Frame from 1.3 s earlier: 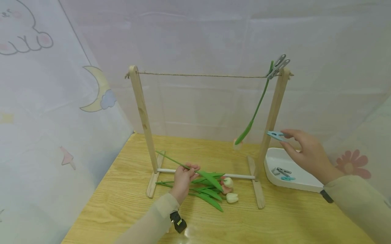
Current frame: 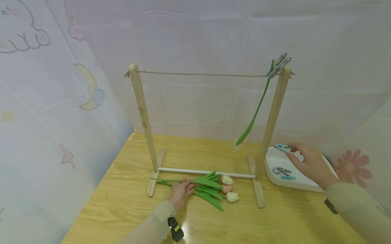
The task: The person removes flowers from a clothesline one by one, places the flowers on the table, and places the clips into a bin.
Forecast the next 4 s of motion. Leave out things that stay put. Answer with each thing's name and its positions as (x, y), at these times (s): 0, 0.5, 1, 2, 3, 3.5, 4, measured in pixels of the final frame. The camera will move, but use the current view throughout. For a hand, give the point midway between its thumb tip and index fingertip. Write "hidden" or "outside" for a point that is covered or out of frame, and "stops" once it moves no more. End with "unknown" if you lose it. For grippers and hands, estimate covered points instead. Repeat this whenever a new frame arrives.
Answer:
light blue clip: (282, 148) (282, 150) (285, 152) (282, 162) (284, 160) (285, 163) (286, 167)
right hand: (292, 150) (292, 153) (293, 154) (291, 165) (293, 164) unknown

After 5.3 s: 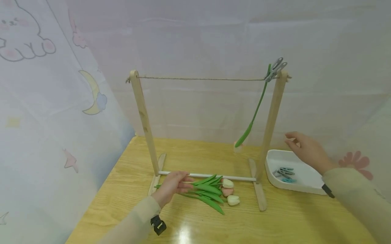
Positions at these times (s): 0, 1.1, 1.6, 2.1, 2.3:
left hand: (193, 174) (198, 157) (203, 154) (211, 149) (214, 146)
right hand: (290, 139) (290, 120) (296, 108) (299, 85) (295, 79)

